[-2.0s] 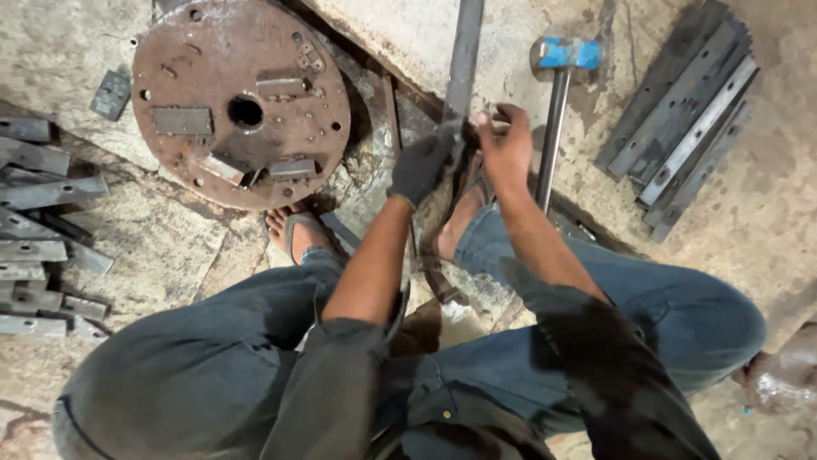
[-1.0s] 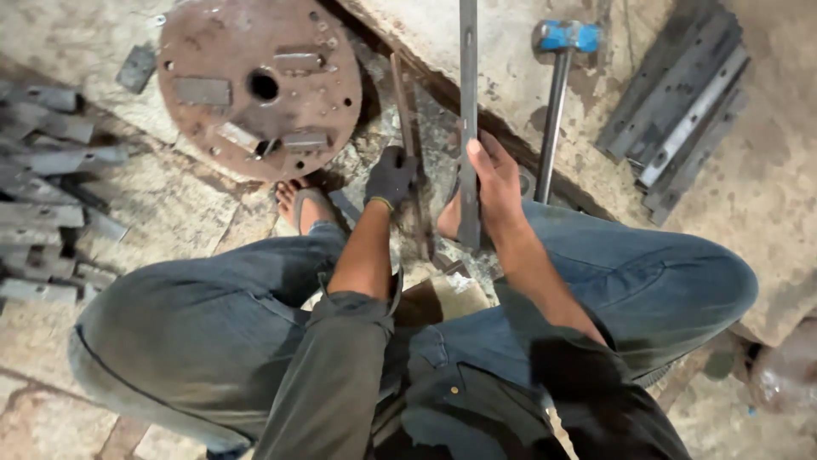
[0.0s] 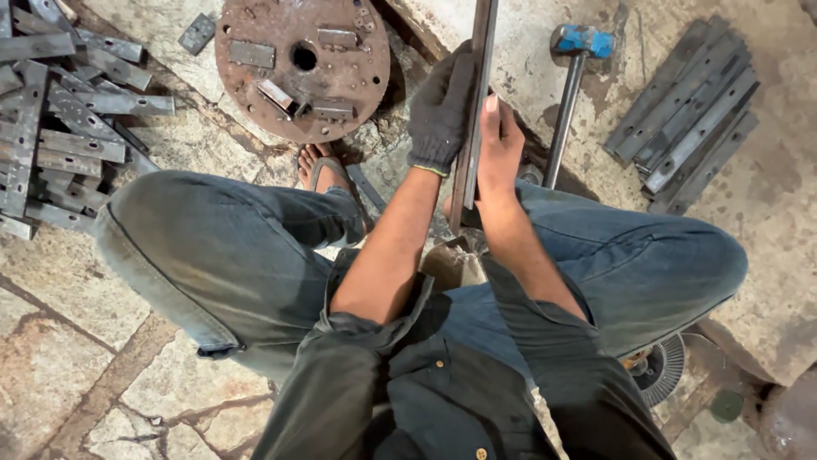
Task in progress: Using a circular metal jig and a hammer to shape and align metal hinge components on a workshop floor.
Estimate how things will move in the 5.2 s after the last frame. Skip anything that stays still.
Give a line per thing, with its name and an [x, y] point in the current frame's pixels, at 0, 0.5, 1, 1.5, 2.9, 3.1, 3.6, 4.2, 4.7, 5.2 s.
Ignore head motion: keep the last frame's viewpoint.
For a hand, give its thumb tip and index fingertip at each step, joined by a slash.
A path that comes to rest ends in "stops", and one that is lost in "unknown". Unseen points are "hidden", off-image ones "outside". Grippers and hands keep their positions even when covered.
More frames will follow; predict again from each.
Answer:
gray flat metal bar with holes: [481, 92] [488, 93] [483, 93] [483, 94] [467, 117] [472, 106] [482, 99] [485, 93] [493, 93] [490, 88]
rusty straight metal rod: [470, 107] [477, 111] [471, 113] [472, 114] [449, 116] [428, 124] [428, 130] [429, 146] stops
blue-headed hammer: [571, 89] [571, 89] [571, 89] [571, 89] [571, 89] [571, 89] [571, 89] [571, 89] [569, 116] [556, 54]
left hand: [465, 65]/[464, 45] [477, 61]/[476, 40] [472, 63]/[469, 45] [471, 61]/[470, 47] [450, 104]/[444, 96] [427, 130]/[421, 124] [425, 142]/[419, 147] [460, 110]/[471, 138] [484, 101]/[472, 119] [482, 98]/[473, 121]
right hand: [492, 105]/[480, 104] [501, 101]/[488, 96] [501, 98]/[480, 100] [493, 106]/[487, 88] [463, 128]/[476, 115] [470, 118]/[482, 109] [481, 109]/[494, 98] [496, 99]/[510, 84] [555, 148]/[573, 154] [552, 84]/[549, 95]

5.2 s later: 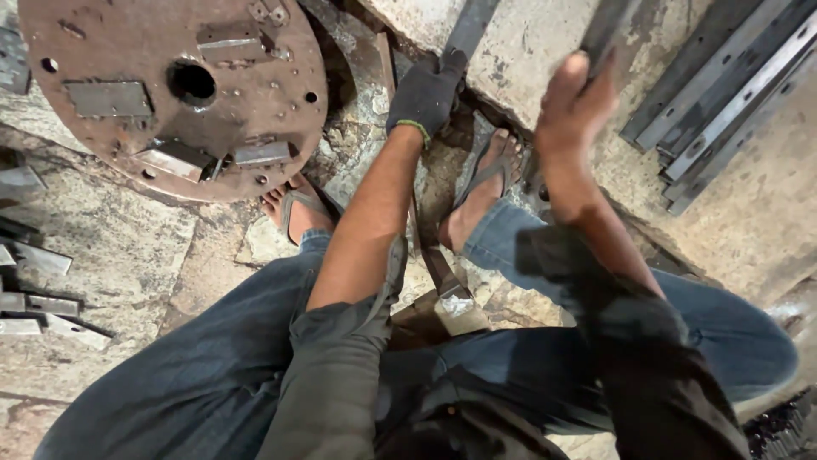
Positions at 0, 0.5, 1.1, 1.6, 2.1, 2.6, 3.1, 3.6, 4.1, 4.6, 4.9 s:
gray flat metal bar with holes: [470, 28] [464, 30] [473, 21] [473, 23] [474, 20] [469, 34] [483, 23] [492, 20] [492, 81] [481, 110] [472, 129]
blue-headed hammer: [603, 36] [593, 33] [565, 19] outside [546, 31] [523, 60] [582, 20] [598, 36] [589, 51] stops
left hand: [461, 53]/[450, 80] [457, 55]/[446, 83] [458, 58]/[444, 83] [448, 74]/[437, 99] [448, 72]/[438, 103] [453, 72]/[442, 97] [450, 99]/[440, 127] [463, 124]/[455, 145] [501, 187]/[494, 206] [416, 138]/[389, 141] [404, 132]/[388, 131]
right hand: [581, 53]/[571, 59] [568, 52]/[586, 36] [542, 37]/[563, 51] [552, 6]/[571, 31] [530, 64]/[548, 86] [520, 85]/[541, 101] [560, 37]/[569, 67] [576, 61]/[602, 68] [464, 86]/[496, 68] [494, 108]/[467, 92] [485, 149]/[461, 125]

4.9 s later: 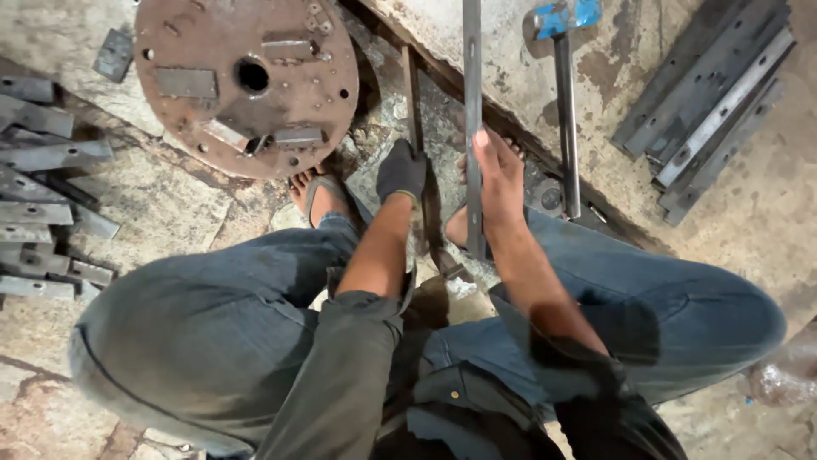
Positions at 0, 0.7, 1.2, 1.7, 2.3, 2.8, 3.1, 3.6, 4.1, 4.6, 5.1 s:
gray flat metal bar with holes: [474, 123] [515, 144] [515, 148] [519, 162] stops
rusty straight metal rod: [416, 146] [510, 188] [513, 196] [511, 206] [511, 195] [508, 199] stops
left hand: [421, 151]/[407, 150] [516, 124]/[502, 77] [512, 130]/[506, 85] [515, 128]/[512, 90] [512, 127]/[507, 82] [513, 127]/[508, 83] [516, 130]/[509, 88] [515, 130]/[510, 93] [514, 132]/[509, 90] stops
right hand: [483, 136]/[466, 122] [530, 141]/[520, 105] [541, 145]/[524, 111] [548, 153]/[529, 117] [544, 157]/[530, 110] [545, 161]/[530, 115] [546, 157]/[532, 111] [544, 157]/[533, 110] [543, 157]/[531, 112] [544, 160]/[531, 113] [542, 151]/[528, 111]

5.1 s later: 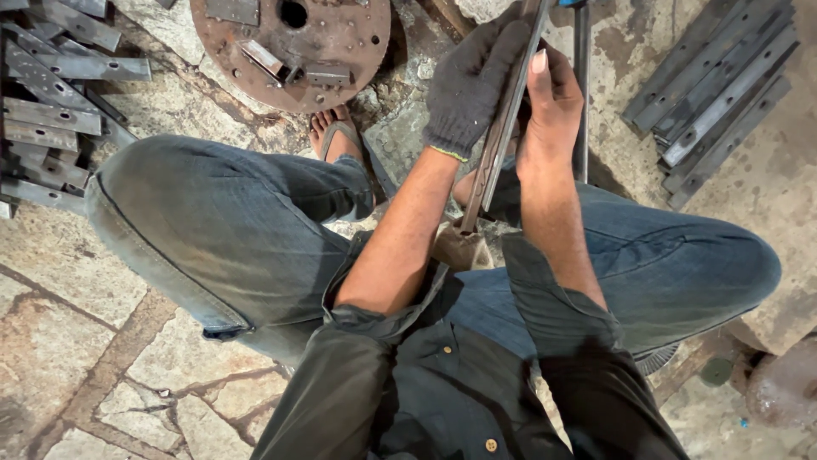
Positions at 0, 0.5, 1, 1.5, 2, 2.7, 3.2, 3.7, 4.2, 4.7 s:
gray flat metal bar with holes: [518, 87] [521, 90] [517, 90] [513, 89] [512, 93] [523, 97] [522, 96] [519, 100] [518, 103] [516, 109]
rusty straight metal rod: [506, 95] [506, 99] [506, 100] [504, 97] [502, 103] [511, 108] [508, 107] [506, 111] [505, 116] [502, 125]
left hand: [519, 36]/[515, 6] [518, 42]/[516, 13] [512, 41]/[511, 12] [508, 41]/[510, 11] [508, 47]/[511, 31] [520, 47]/[515, 27] [514, 48]/[509, 22] [510, 57]/[517, 35] [507, 66]/[518, 38] [509, 58]/[501, 70]
right hand: [541, 66]/[532, 44] [546, 67]/[530, 50] [540, 64]/[528, 56] [531, 62]/[526, 53] [531, 65]/[529, 52] [548, 70]/[532, 63] [547, 75]/[531, 61] [542, 72]/[530, 68] stops

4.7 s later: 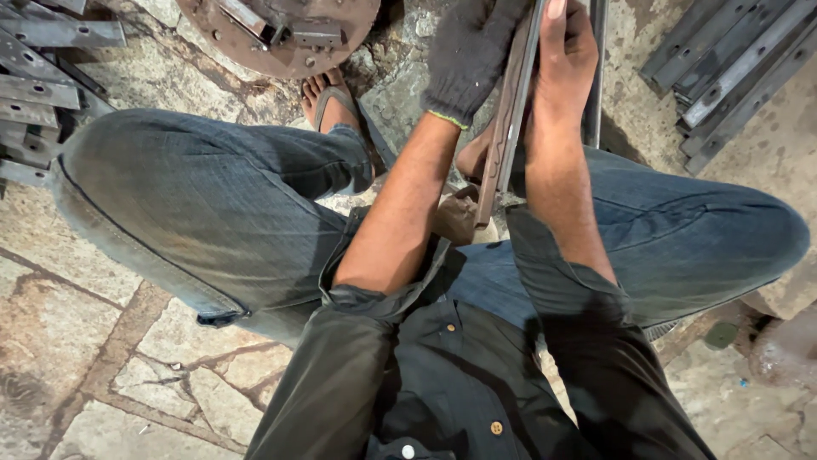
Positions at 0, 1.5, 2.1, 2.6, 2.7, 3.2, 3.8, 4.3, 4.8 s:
gray flat metal bar with holes: [527, 57] [525, 58] [536, 42] [533, 47] [533, 49] [507, 44] [218, 41] hidden hidden
rusty straight metal rod: [511, 77] [505, 73] [514, 61] [521, 62] [520, 64] [494, 63] [371, 18] [442, 34] [522, 38]
left hand: outside/[510, 10] outside/[512, 3] outside outside outside outside outside outside outside
right hand: [558, 8]/[541, 4] [530, 18]/[527, 3] [548, 8]/[528, 2] [560, 13]/[539, 4] [557, 14]/[532, 9] [520, 13]/[508, 1] [238, 77]/[223, 35] [429, 59]/[430, 26] [657, 79]/[691, 73]

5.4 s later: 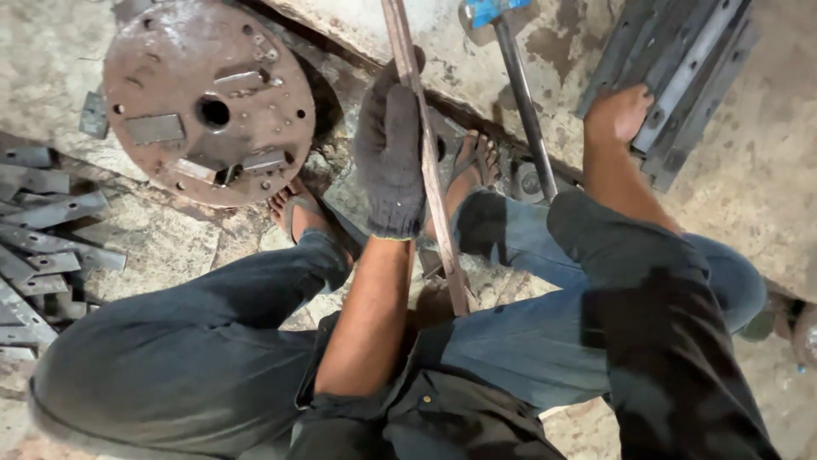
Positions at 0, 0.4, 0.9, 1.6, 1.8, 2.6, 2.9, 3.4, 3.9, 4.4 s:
rusty straight metal rod: [425, 143] [417, 188] [409, 224] [402, 237] [408, 235] [413, 229] stops
gray flat metal bar with holes: [634, 61] [638, 52] [589, 134] [436, 210] [436, 213] [439, 217] [439, 216] [439, 213] [438, 223] [439, 221]
left hand: [400, 98]/[403, 62] [386, 130]/[394, 84] [367, 160]/[367, 111] [370, 174]/[370, 138] [381, 173]/[376, 131] [393, 171]/[387, 139] [394, 171]/[387, 137] [392, 163]/[393, 136] [392, 169]/[388, 133] [393, 170]/[399, 148]
right hand: [612, 91]/[635, 91] [632, 66]/[617, 78] [541, 197]/[570, 147] [437, 246]/[438, 222] [433, 247]/[436, 225] [428, 257]/[438, 227] stops

